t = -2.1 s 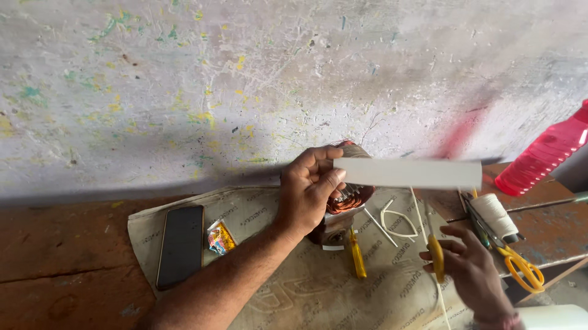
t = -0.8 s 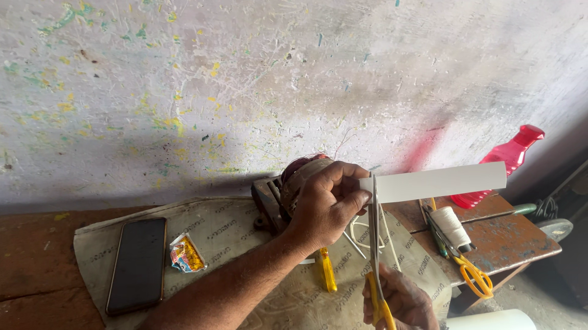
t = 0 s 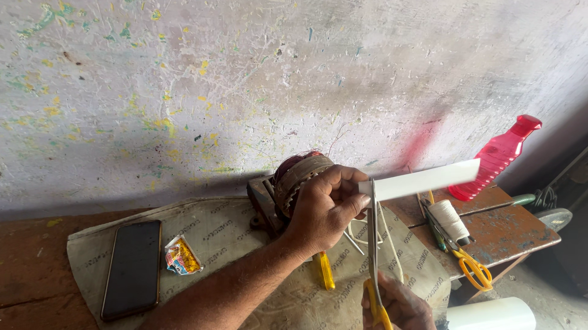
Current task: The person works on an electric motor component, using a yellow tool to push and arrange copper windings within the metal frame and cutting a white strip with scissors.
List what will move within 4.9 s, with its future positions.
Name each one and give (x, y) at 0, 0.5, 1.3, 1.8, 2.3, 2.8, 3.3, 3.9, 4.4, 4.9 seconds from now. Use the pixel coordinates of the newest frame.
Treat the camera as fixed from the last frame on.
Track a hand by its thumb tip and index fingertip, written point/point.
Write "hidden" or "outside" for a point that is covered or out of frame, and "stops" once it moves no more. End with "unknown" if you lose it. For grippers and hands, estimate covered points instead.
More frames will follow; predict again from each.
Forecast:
long white insulation strip: (423, 181) (360, 287) (360, 287) (376, 231) (369, 232) stops
small white insulation piece: hidden (356, 185) (366, 193) (374, 205) (366, 208) (373, 212) (374, 223) hidden hidden hidden
yellow-handled scissors: (375, 270) (386, 253) (371, 243) stops
motor stator with copper windings: (301, 182) (301, 182) (301, 182) (301, 182) (301, 182) (301, 182) (301, 182) (301, 182) (313, 192) (312, 191)
left hand: (364, 199)/(365, 184) (357, 189)/(354, 176) (361, 196)/(361, 186) (364, 204)/(367, 198) (362, 212)/(355, 208) (361, 222)/(370, 205) (360, 225)/(365, 214) (274, 177)/(286, 143) (286, 198)/(295, 164) (286, 195)/(289, 156)
right hand: (382, 319)/(382, 276) (380, 284)/(384, 250) (357, 309)/(348, 271) (400, 249)/(390, 229) (365, 221)/(370, 201) (378, 220)/(380, 209) (381, 224)/(384, 223) (322, 257)/(315, 219) (316, 250)/(307, 218) (332, 236)/(336, 217)

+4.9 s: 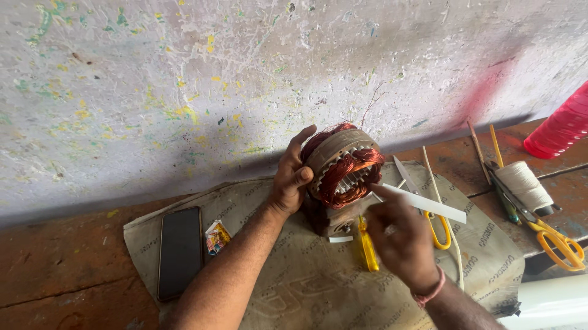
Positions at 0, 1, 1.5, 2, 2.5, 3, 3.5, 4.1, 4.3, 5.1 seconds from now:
left hand: (308, 175)/(315, 128) (307, 175)/(319, 133) (308, 174)/(321, 135) (309, 175)/(321, 134) (310, 178)/(311, 125) (311, 178)/(310, 124) (310, 175)/(305, 122) (274, 130)/(302, 125) (319, 167)/(326, 154) (323, 164)/(331, 162)
right hand: (370, 217)/(373, 195) (358, 215)/(339, 198) (342, 206)/(341, 200) (351, 223)/(339, 193) (354, 222)/(341, 195) (350, 225)/(338, 192) (352, 230)/(343, 194) (401, 219)/(411, 202) (359, 235)/(373, 192) (357, 213)/(360, 189)

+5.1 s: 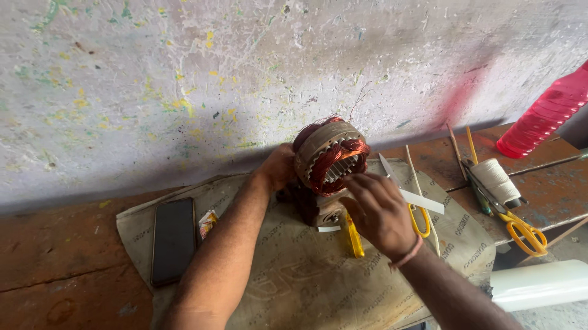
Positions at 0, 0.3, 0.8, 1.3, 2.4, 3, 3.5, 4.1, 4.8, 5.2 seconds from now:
yellow screwdriver: (354, 236) (354, 236) (354, 236) (412, 215) (374, 181) (357, 177) (294, 272) (417, 189) (404, 177) (404, 177)
left hand: (309, 159)/(317, 157) (310, 162)/(318, 161) (299, 156)/(309, 152) (322, 131)/(311, 111) (334, 140)/(308, 106) (336, 141)/(311, 112) stops
right hand: (342, 201)/(346, 178) (345, 200)/(333, 183) (371, 207)/(358, 197) (416, 225)/(422, 209) (381, 172)/(391, 166) (344, 176)/(360, 168) (282, 318)/(268, 301) (368, 222)/(367, 209) (333, 224)/(338, 211) (334, 221)/(340, 225)

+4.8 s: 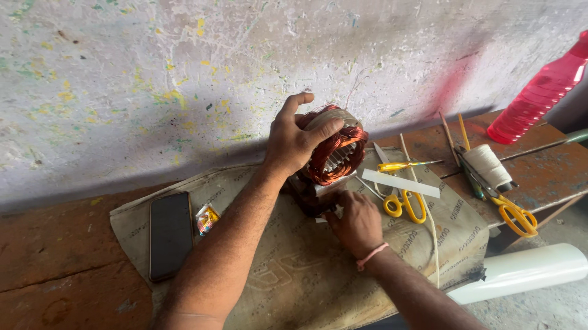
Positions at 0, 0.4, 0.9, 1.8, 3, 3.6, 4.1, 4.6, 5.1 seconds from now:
motor stator with copper windings: (334, 145) (334, 145) (331, 143) (338, 141) (373, 174) (383, 195) (380, 205) stops
metal bench vise: (311, 194) (311, 194) (311, 194) (311, 194) (311, 194) (311, 194) (319, 185) (295, 196) (232, 210)
left hand: (337, 124)/(310, 97) (338, 124)/(312, 97) (334, 123)/(311, 97) (354, 114)/(325, 91) (409, 214)/(408, 166) (400, 241)/(421, 215) (342, 204)/(318, 159) (271, 225)/(290, 184) (222, 250)/(223, 193)
right hand: (331, 211)/(336, 198) (332, 209)/(338, 212) (328, 210)/(335, 209) (327, 209)/(332, 210) (367, 202)/(357, 170) (416, 201)/(406, 187) (422, 207)/(420, 197) (418, 207)/(417, 197) (417, 206)/(417, 200)

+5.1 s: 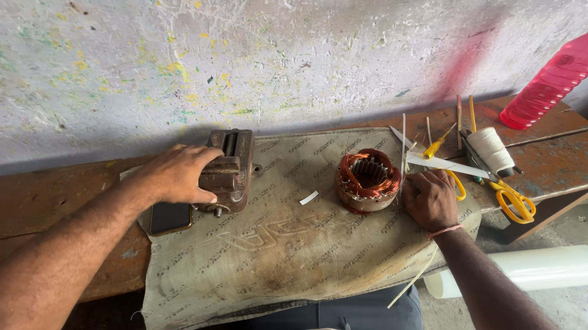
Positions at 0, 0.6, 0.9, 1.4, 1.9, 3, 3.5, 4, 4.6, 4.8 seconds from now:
left hand: (213, 204)/(219, 155) (358, 163)/(353, 153) (353, 162)/(358, 158) (348, 158)/(356, 157) (350, 150)/(360, 154) (343, 151)/(354, 157) (344, 152)/(357, 153) (344, 145)/(356, 152) (344, 142)/(351, 148) (336, 136)/(347, 144)
right hand: (407, 185)/(407, 179) (412, 181)/(415, 181) (407, 183)/(410, 183) (402, 181)/(403, 175) (406, 177)/(409, 176) (412, 180)/(415, 180) (415, 182)/(418, 181) (406, 177)/(410, 178) (407, 176)/(410, 173) (421, 181)/(414, 168)

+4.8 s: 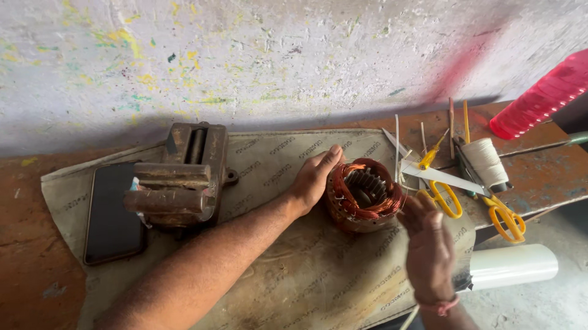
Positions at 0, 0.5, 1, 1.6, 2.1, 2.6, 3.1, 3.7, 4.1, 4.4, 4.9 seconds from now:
motor stator with copper windings: (364, 195) (338, 192) (320, 197) (323, 187) (322, 192) (316, 192) stops
left hand: (337, 151)/(342, 154) (335, 206)/(298, 176) (290, 236)/(294, 196) (325, 237)/(322, 192) (315, 214)/(316, 202) (317, 217)/(312, 207) (318, 221)/(309, 215) (305, 181)/(292, 165) (303, 169)/(295, 163) (314, 170)/(308, 151) (320, 164)/(322, 155)
right hand: (438, 212)/(423, 192) (379, 132)/(333, 138) (403, 210)/(386, 169) (342, 237)/(331, 191) (329, 201)/(323, 197) (321, 205)/(331, 208) (321, 203)/(332, 211) (316, 179)/(322, 153) (324, 155)/(322, 155) (329, 172)/(327, 158) (330, 169)/(328, 159)

